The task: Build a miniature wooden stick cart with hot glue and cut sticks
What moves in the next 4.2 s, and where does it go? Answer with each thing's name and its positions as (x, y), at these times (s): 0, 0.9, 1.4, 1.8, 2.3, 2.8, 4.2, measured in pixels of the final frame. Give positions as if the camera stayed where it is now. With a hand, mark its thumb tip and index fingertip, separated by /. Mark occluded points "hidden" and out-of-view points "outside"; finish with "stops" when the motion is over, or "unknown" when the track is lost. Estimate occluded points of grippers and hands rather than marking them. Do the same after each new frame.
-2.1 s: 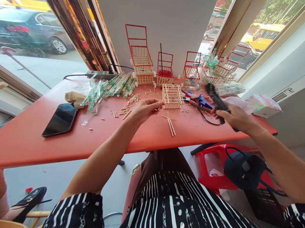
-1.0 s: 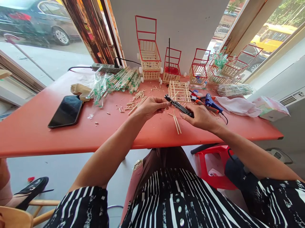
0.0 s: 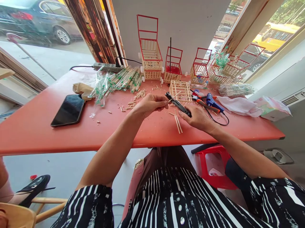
black cutting pliers: (178, 105) (192, 104) (180, 102) (174, 102) (177, 103) (172, 105) (224, 92)
long straight wooden stick: (169, 102) (172, 102) (171, 98) hidden hidden hidden (154, 103)
left hand: (174, 105)/(169, 105) (174, 104)/(172, 104) (176, 97)/(172, 100) (168, 98)/(167, 101) (169, 98)/(166, 103) (164, 101)/(163, 104) (140, 100)/(141, 100)
right hand: (178, 112)/(185, 116) (189, 108)/(191, 115) (178, 109)/(186, 114) (173, 109)/(181, 113) (175, 110)/(183, 118) (171, 111)/(179, 120) (219, 101)/(222, 105)

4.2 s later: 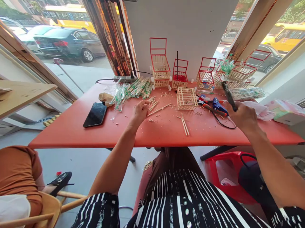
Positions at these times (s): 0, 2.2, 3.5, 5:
black cutting pliers: (229, 97) (250, 118) stops
bent wooden stick: (184, 126) (184, 126) (184, 126) (181, 119)
short wooden stick piece: hidden hidden (185, 113) (179, 130)
left hand: (150, 106)/(151, 105) (157, 109)/(155, 112) (178, 114)/(178, 115) (172, 116)/(172, 116)
right hand: (224, 105)/(228, 109) (177, 179)/(174, 193) (186, 114)/(188, 116) (181, 130)/(183, 131)

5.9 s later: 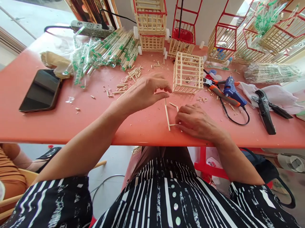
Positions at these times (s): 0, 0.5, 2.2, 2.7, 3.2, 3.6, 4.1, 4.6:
blue hot glue gun: (232, 90) (232, 90) (232, 90) (232, 88) (244, 89) (264, 89) (252, 96) (247, 97)
bent wooden stick: (167, 117) (167, 113) (166, 115) (167, 114) (166, 113) (165, 112) (160, 113) (154, 114)
bent wooden stick: (177, 109) (178, 110) (181, 123) stops
left hand: (167, 95)/(170, 94) (168, 124)/(171, 128) (169, 125)/(169, 130) (169, 124)/(169, 128) (170, 124)/(171, 128) (167, 122)/(168, 126) (165, 120)/(163, 124) (169, 111)/(162, 107)
right hand: (174, 124)/(177, 124) (175, 124)/(176, 125) (238, 99)/(237, 94) (229, 97)/(229, 88) unknown

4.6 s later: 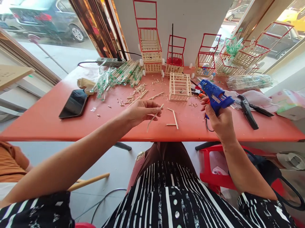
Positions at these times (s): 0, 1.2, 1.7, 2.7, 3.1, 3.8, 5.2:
blue hot glue gun: (215, 96) (181, 114) (180, 114) (179, 114) (178, 114) (179, 114) (175, 114)
bent wooden stick: (154, 116) (159, 122) stops
right hand: (205, 104)/(201, 103) (179, 121)/(180, 124) (177, 122)/(182, 124) (177, 121)/(183, 127) (176, 121)/(185, 127) (177, 122)/(184, 127) (175, 121)/(182, 125)

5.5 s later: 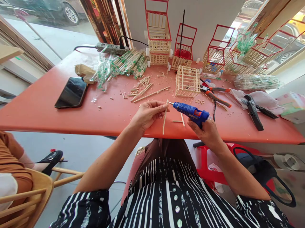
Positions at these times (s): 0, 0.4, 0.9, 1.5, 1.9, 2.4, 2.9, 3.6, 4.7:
blue hot glue gun: (192, 113) (191, 112) (186, 114) (225, 94) stops
short wooden stick piece: (177, 121) (177, 121) (177, 121) (177, 121) (177, 121) (177, 122) (175, 103) (172, 102) (172, 102)
right hand: (184, 120)/(190, 126) (184, 120)/(188, 122) (191, 119)/(187, 106) (223, 98)/(224, 91) (224, 96)/(225, 90) (177, 122)/(179, 122) (176, 105)/(179, 107) (175, 103)/(175, 104) (174, 103)/(174, 105)

